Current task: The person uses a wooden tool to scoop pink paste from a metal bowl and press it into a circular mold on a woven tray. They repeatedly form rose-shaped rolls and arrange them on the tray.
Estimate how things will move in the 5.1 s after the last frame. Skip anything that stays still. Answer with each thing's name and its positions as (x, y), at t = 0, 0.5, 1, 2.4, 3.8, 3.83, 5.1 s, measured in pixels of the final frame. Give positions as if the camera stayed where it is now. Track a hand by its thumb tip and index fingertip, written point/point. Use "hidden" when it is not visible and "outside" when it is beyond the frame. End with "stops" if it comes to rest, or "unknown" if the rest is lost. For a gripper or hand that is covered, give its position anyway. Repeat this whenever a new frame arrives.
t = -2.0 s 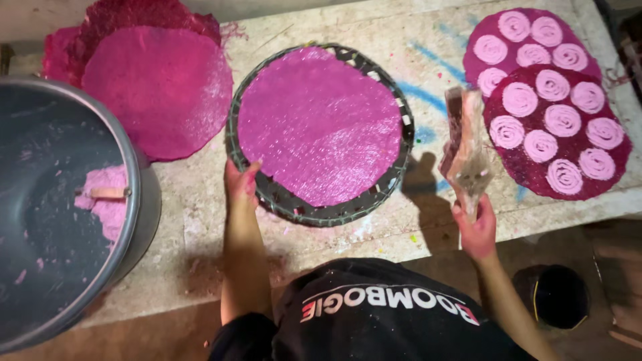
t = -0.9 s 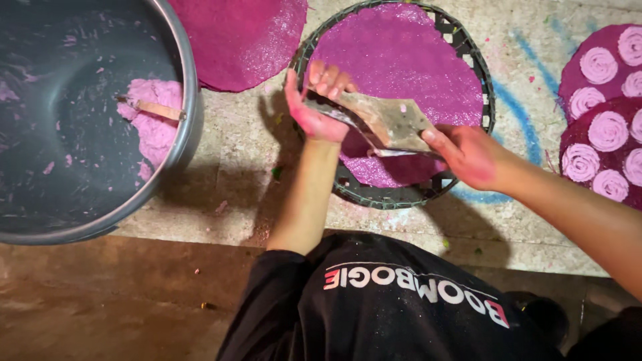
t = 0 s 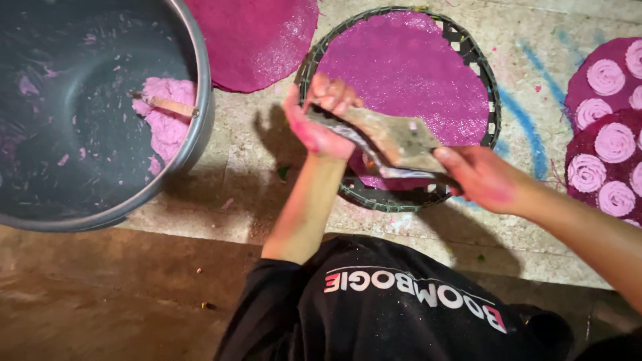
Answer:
wooden dough press: (393, 143) (375, 121) (410, 146) (445, 118) (413, 159) (419, 159) (389, 85)
left hand: (289, 83)/(318, 97) (274, 62)/(302, 77) (322, 88)/(341, 100) (362, 37)/(378, 49) (326, 85)/(344, 99) (332, 82)/(350, 96) (355, 114)/(359, 89)
right hand: (439, 150)/(445, 183) (415, 128)/(419, 149) (458, 150)/(473, 189) (492, 131)/(494, 167) (456, 168)/(472, 212) (461, 167)/(476, 211) (431, 101)/(437, 124)

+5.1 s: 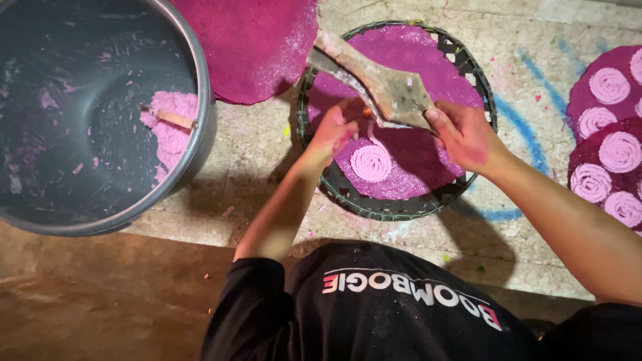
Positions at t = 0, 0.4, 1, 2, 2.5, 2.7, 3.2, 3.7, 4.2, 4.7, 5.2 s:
wooden dough press: (389, 95) (430, 91) (509, 138) (397, 352) outside outside (217, 194) outside outside outside (32, 206)
wooden-handled spatula: (170, 117) (170, 117) (170, 117) (170, 117) (170, 117) (170, 117) (170, 117) (181, 109) (192, 135) (151, 121) (112, 174)
left hand: (359, 123)/(363, 99) (346, 142)/(344, 122) (362, 171)/(360, 167) (400, 328)/(415, 314) outside (370, 331)/(383, 311) (219, 241)/(237, 214) (39, 199)/outside (3, 232)/outside outside (69, 217)/(34, 174)
right hand: (431, 110)/(439, 132) (470, 119)/(451, 132) (541, 191)/(495, 179) outside/(478, 348) outside outside (346, 88)/(347, 43) (196, 113)/(204, 109) (232, 188)/(237, 185) (167, 173)/(161, 166) (128, 171)/(101, 165)

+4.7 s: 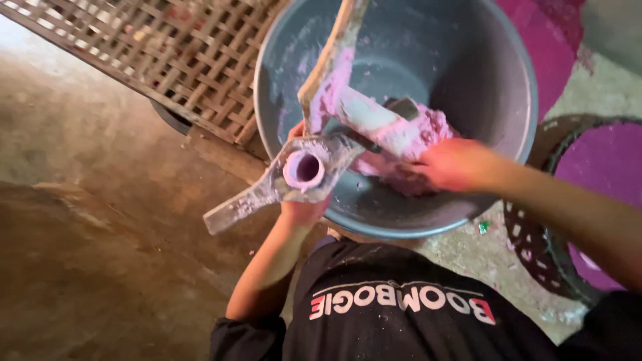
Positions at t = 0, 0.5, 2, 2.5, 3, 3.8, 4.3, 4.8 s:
wooden dough press: (314, 143) (371, 153) (350, 126) (360, 95) (382, 99) (587, 285) outside outside
round woven tray with purple mat: (597, 206) (597, 206) (597, 206) (597, 206) (597, 206) (597, 206) (597, 206) (591, 190)
wooden-handled spatula: (413, 125) (426, 158) (405, 129) (407, 147) (444, 108) stops
left hand: (335, 157)/(316, 114) (392, 171)/(385, 132) (346, 120)/(336, 87) (365, 111)/(360, 78) (376, 145)/(379, 119) (554, 286)/(580, 265) outside (509, 151)/(515, 142)
right hand: (415, 170)/(402, 161) (461, 156)/(432, 144) (418, 166)/(406, 119) (416, 165)/(412, 138) (501, 121)/(518, 52) outside outside outside

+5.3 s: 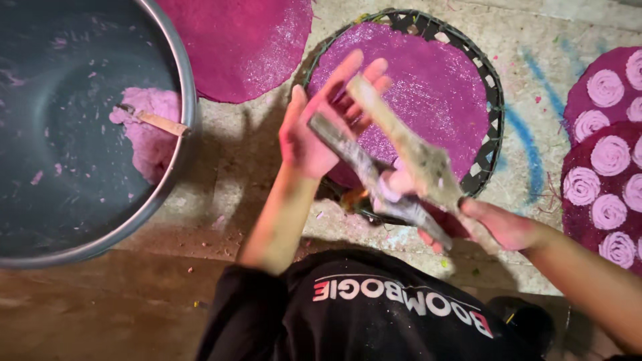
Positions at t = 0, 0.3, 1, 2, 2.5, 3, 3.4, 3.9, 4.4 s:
wooden dough press: (406, 175) (426, 156) (403, 145) (371, 146) (421, 136) (364, 150) (425, 159) (394, 113) (380, 109)
left hand: (294, 94)/(351, 69) (327, 89)/(353, 69) (308, 74)/(320, 74) (251, 63)/(272, 66) (312, 46)/(339, 48) (241, 65)/(264, 67) (320, 72)/(344, 75) (290, 20)/(317, 23) (311, 81)/(326, 80)
right hand: (470, 204)/(420, 215) (485, 178)/(457, 199) (455, 160)/(443, 189) (424, 166)/(416, 193) (474, 157)/(454, 179) (418, 167)/(406, 190) (485, 179)/(468, 207) (441, 135)/(427, 155) (427, 131)/(412, 146)

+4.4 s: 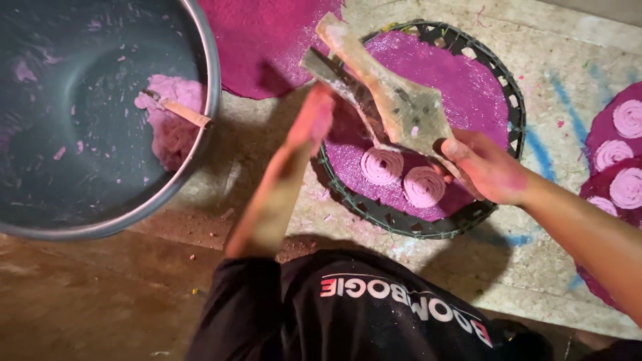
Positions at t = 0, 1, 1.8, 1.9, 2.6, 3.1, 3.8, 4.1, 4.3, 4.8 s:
wooden dough press: (401, 115) (506, 144) (541, 184) (542, 184) (563, 195) (551, 195) (525, 158) (429, 148) (409, 142) (387, 132)
left hand: (333, 83)/(348, 82) (358, 148)/(352, 141) (364, 173)/(360, 173) (365, 173)/(359, 174) (356, 190)/(365, 177) (355, 190)/(366, 177) (342, 155)/(332, 136) (330, 101)/(357, 74) (307, 67)/(341, 73) (293, 71)/(315, 83)
right hand: (448, 141)/(431, 154) (541, 208)/(486, 175) (568, 246)/(514, 189) (569, 247)/(515, 188) (589, 261)/(540, 180) (581, 259)/(521, 200) (564, 209)/(495, 187) (481, 176)/(447, 200) (453, 150)/(445, 190) (426, 150)/(426, 163)

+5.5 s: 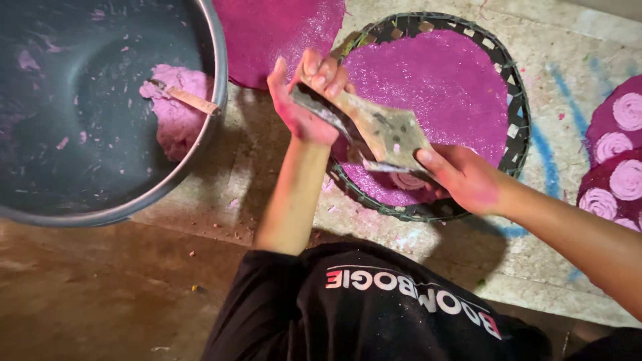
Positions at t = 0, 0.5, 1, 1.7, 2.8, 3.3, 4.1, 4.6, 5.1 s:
wooden dough press: (381, 137) (395, 116) (405, 153) (367, 119) (472, 133) (482, 164) (489, 163) (502, 113) (552, 146)
left hand: (280, 63)/(308, 80) (296, 38)/(326, 56) (307, 83)/(332, 98) (262, 48)/(292, 63) (368, 97)/(402, 82) (395, 130)/(414, 123) (400, 131)/(417, 125) (411, 161)/(413, 156) (421, 159)/(418, 156)
right hand: (423, 154)/(418, 174) (436, 135)/(428, 145) (446, 166)/(451, 200) (405, 133)/(397, 137) (524, 164)/(499, 173) (540, 192)/(504, 193) (553, 196)/(516, 210) (547, 145)/(504, 169) (594, 194)/(526, 185)

